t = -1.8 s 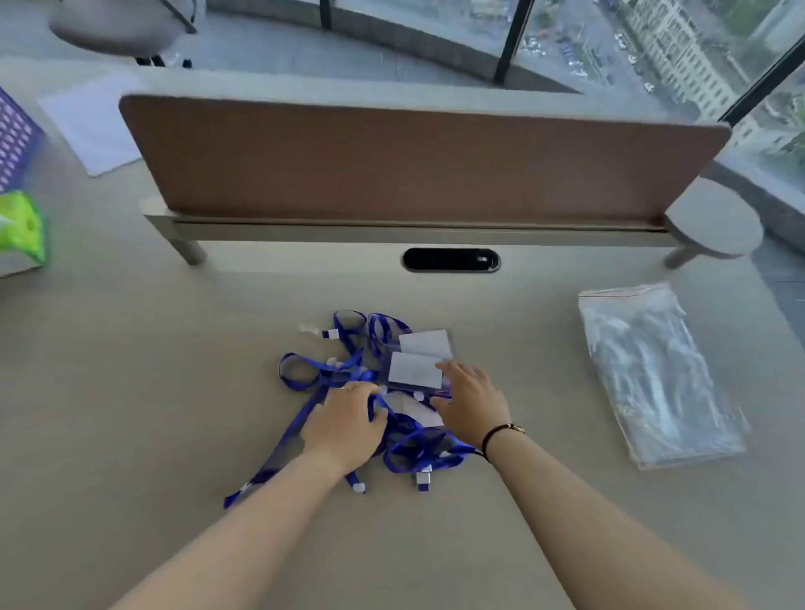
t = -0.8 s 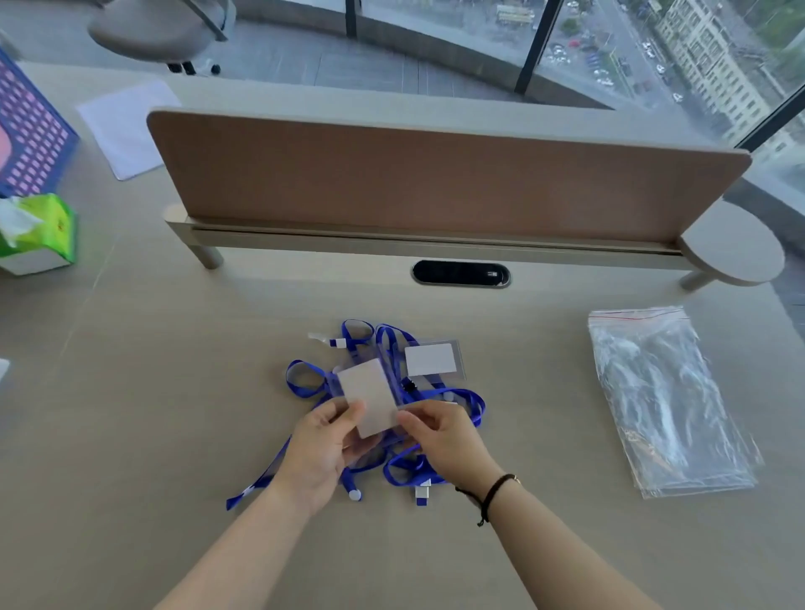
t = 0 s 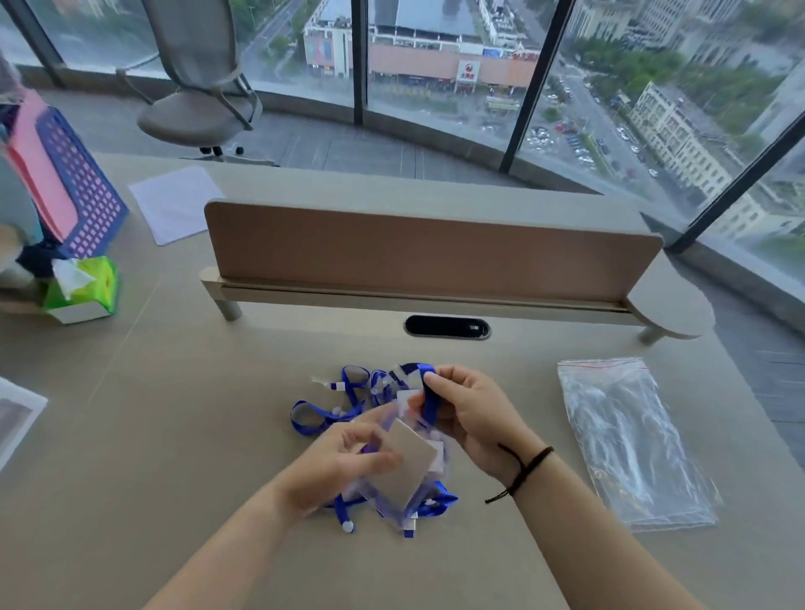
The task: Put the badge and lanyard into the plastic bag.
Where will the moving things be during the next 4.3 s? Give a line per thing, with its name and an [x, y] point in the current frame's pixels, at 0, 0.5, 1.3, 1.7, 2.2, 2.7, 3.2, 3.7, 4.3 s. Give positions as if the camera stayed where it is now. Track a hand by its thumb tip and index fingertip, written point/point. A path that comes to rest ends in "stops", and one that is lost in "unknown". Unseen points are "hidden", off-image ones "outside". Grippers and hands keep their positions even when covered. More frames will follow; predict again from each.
clear badge holder with white card: [402, 463] [392, 451] [379, 404] [412, 433] [448, 472] [559, 455] [603, 382] [588, 363] [588, 362]
blue lanyard: [429, 396] [455, 358] [379, 416] [410, 442] [451, 475] [568, 457] [615, 378] [603, 359] [604, 358]
clear zip plastic bag: [633, 440] [633, 440] [633, 440] [633, 440] [633, 440] [633, 440] [633, 440] [635, 441] [604, 451]
left hand: [402, 454]/[393, 465] [387, 448]/[396, 427] [359, 398]/[390, 401] [396, 417]/[420, 428] [442, 443]/[463, 459] [563, 446]/[567, 446] [598, 379]/[604, 378] [583, 361]/[592, 361] [584, 358]/[583, 351]
right hand: [426, 378]/[419, 384] [499, 293]/[485, 284] [429, 513]/[407, 495] [431, 468]/[402, 422] [457, 445]/[446, 442] [560, 438]/[554, 417] [630, 377]/[624, 363] [607, 366]/[617, 375] [582, 398]/[589, 402]

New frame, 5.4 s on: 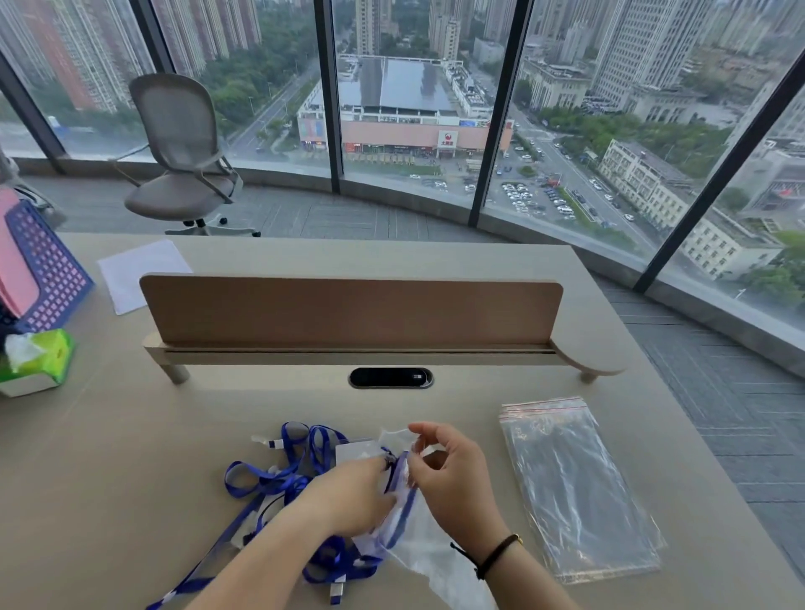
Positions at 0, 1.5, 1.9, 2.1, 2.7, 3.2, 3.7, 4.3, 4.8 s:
clear badge holder with white card: [389, 509] [258, 505] [104, 569] outside [63, 534] [86, 531] stops
blue lanyard: [400, 501] [245, 518] [69, 580] outside [45, 526] [89, 517] stops
clear zip plastic bag: [428, 528] [258, 478] [101, 523] outside [97, 471] [113, 478] stops
clear badge holder with white card: hidden hidden hidden hidden hidden hidden hidden [327, 499] [350, 509]
blue lanyard: hidden hidden hidden hidden hidden hidden hidden [296, 519] [313, 534]
left hand: [397, 488]/[392, 482] [181, 467]/[181, 438] outside/[9, 481] outside [60, 427]/[56, 415] [119, 493]/[109, 473] [127, 491]/[102, 465] [226, 525]/[228, 515] [305, 525]/[305, 506]
right hand: [413, 455]/[406, 428] [320, 452]/[303, 409] [152, 493]/[157, 492] [54, 507]/[68, 508] [153, 411]/[158, 415] [119, 455]/[121, 425] [112, 477]/[117, 445] [319, 503]/[323, 490] [360, 526]/[371, 487]

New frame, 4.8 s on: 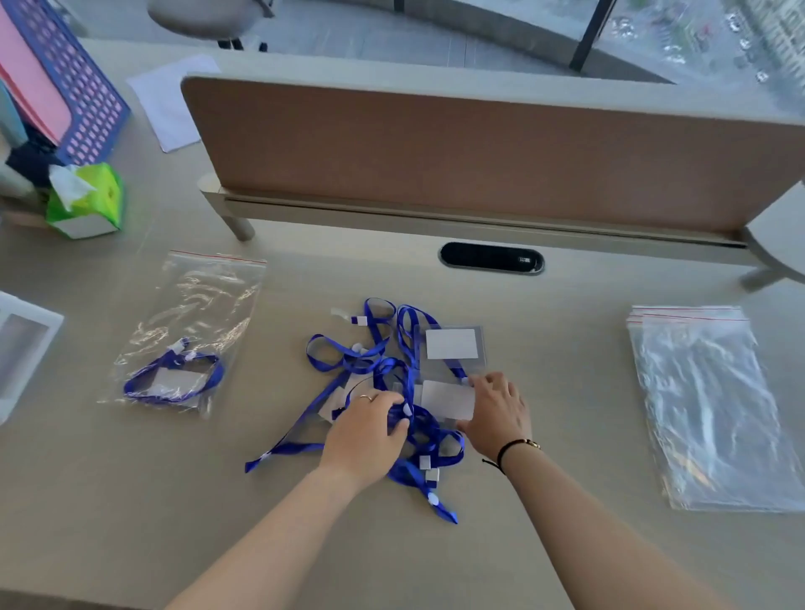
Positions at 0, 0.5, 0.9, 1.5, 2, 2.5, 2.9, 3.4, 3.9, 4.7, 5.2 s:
clear badge holder with white card: [447, 400] [479, 409] [494, 405] [498, 361] [512, 264] [549, 266] [475, 384] [503, 339] [616, 339] [674, 295] [663, 287]
blue lanyard: [409, 421] [402, 415] [432, 422] [472, 325] [470, 345] [473, 310] [467, 393] [501, 350] [592, 353] [654, 306] [642, 300]
left hand: [404, 415]/[401, 394] [428, 436]/[427, 425] [435, 403]/[442, 411] [457, 273]/[506, 299] [492, 403]/[486, 363] [393, 336]/[369, 396] [411, 372]/[418, 378] [472, 365]/[483, 368] [587, 351]/[583, 352] [656, 295]/[660, 297] [646, 284]/[653, 291]
right hand: [457, 418]/[468, 380] [504, 414]/[505, 412] [518, 413]/[518, 401] [468, 392]/[471, 336] [532, 275]/[551, 333] [618, 237]/[578, 274] [515, 359]/[493, 317] [547, 357]/[525, 334] [633, 381]/[630, 366] [717, 329]/[710, 303] [700, 319]/[709, 325]

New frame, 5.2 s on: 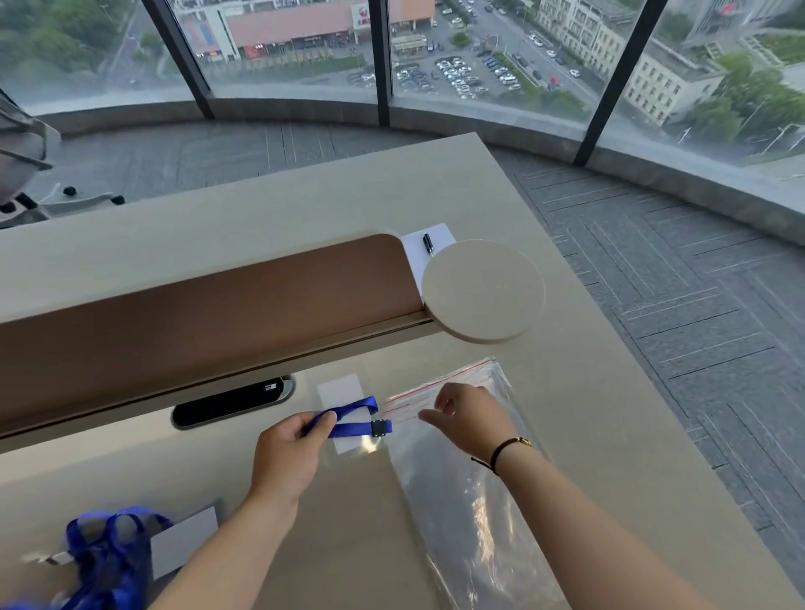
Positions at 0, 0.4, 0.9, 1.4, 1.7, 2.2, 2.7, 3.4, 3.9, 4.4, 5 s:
clear badge holder with white card: [346, 411] [305, 437] [123, 538] outside outside outside outside outside outside outside outside
blue lanyard: [348, 420] [301, 465] [139, 574] outside outside outside outside outside outside outside outside
clear zip plastic bag: [465, 491] [447, 544] outside outside outside outside outside outside outside outside outside
left hand: [331, 412]/[337, 419] [283, 453]/[289, 454] [89, 582]/[99, 578] outside outside outside outside outside outside outside outside
right hand: [422, 411]/[438, 411] [398, 472]/[400, 471] outside/[243, 571] outside outside outside outside outside outside outside outside

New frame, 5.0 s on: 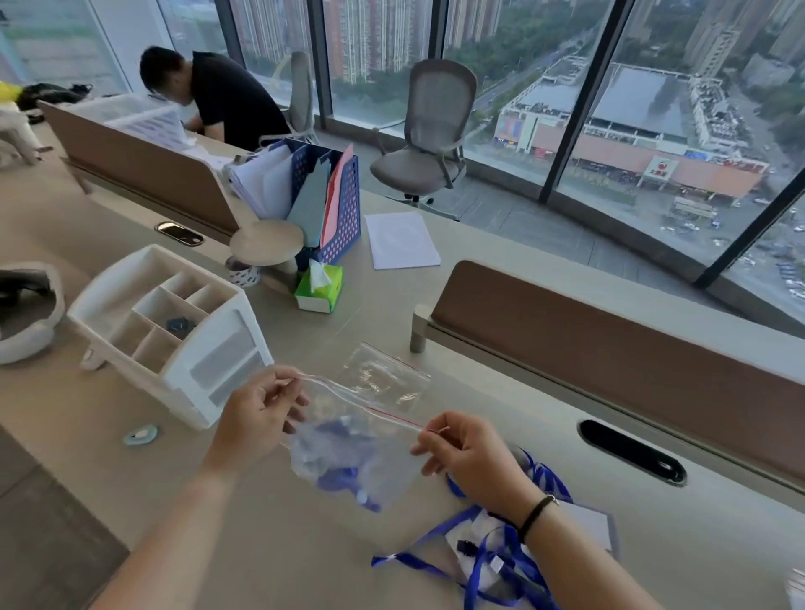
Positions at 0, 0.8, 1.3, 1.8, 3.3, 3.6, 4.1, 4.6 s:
blue lanyard: [346, 475] [335, 447] [331, 449] [329, 439] [338, 445] stops
clear zip plastic bag: [352, 440] [358, 415] [353, 417] [359, 404] [357, 413] stops
blue lanyard: hidden hidden hidden hidden [525, 594] [525, 594] [544, 601] [621, 565]
left hand: [297, 384]/[303, 384] [303, 410]/[304, 416] [291, 421]/[287, 428] [325, 389]/[323, 402] [426, 479]/[424, 479] [449, 552]/[443, 516] outside/[538, 575] [606, 566]/[613, 593]
right hand: [423, 435]/[422, 444] [424, 376]/[422, 382] [422, 378]/[422, 383] [313, 488]/[317, 457] [500, 504]/[500, 490] [549, 601]/[571, 590] outside [730, 608]/outside

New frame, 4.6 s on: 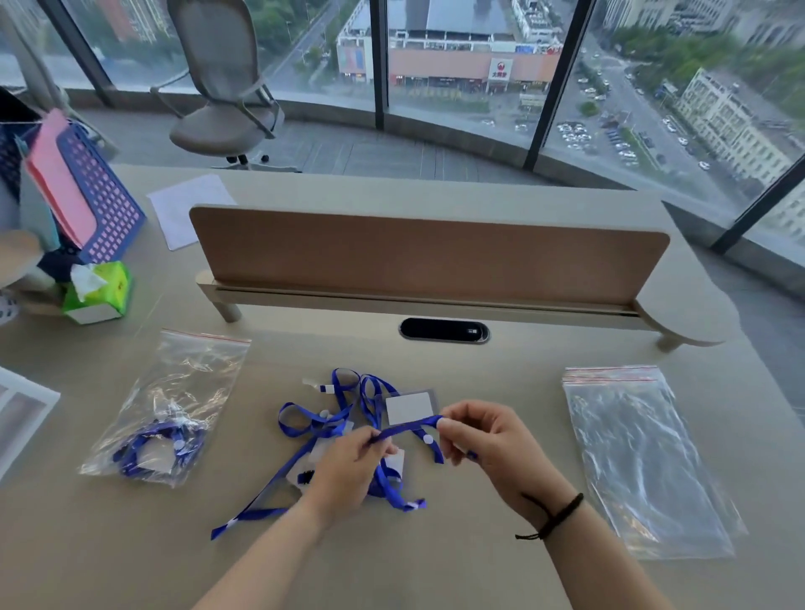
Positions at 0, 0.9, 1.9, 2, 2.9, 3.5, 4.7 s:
clear badge holder with white card: [410, 409] [410, 409] [405, 416] [403, 413] [488, 413] [566, 398] [515, 395]
blue lanyard: [402, 430] [384, 427] [355, 412] [360, 407] [470, 393] [546, 391] [497, 388]
clear zip plastic bag: [646, 460] [646, 460] [646, 460] [646, 460] [646, 460] [630, 463] [576, 469]
left hand: [384, 438]/[392, 457] [369, 406]/[403, 401] [360, 407]/[373, 392] [362, 403]/[377, 389] [491, 377]/[449, 336] [577, 385]/[572, 388] [527, 376]/[523, 380]
right hand: [439, 427]/[436, 437] [416, 462]/[418, 467] [412, 411]/[414, 394] [416, 405]/[418, 400] [500, 399]/[485, 401] [623, 409]/[617, 409] [549, 400]/[554, 408]

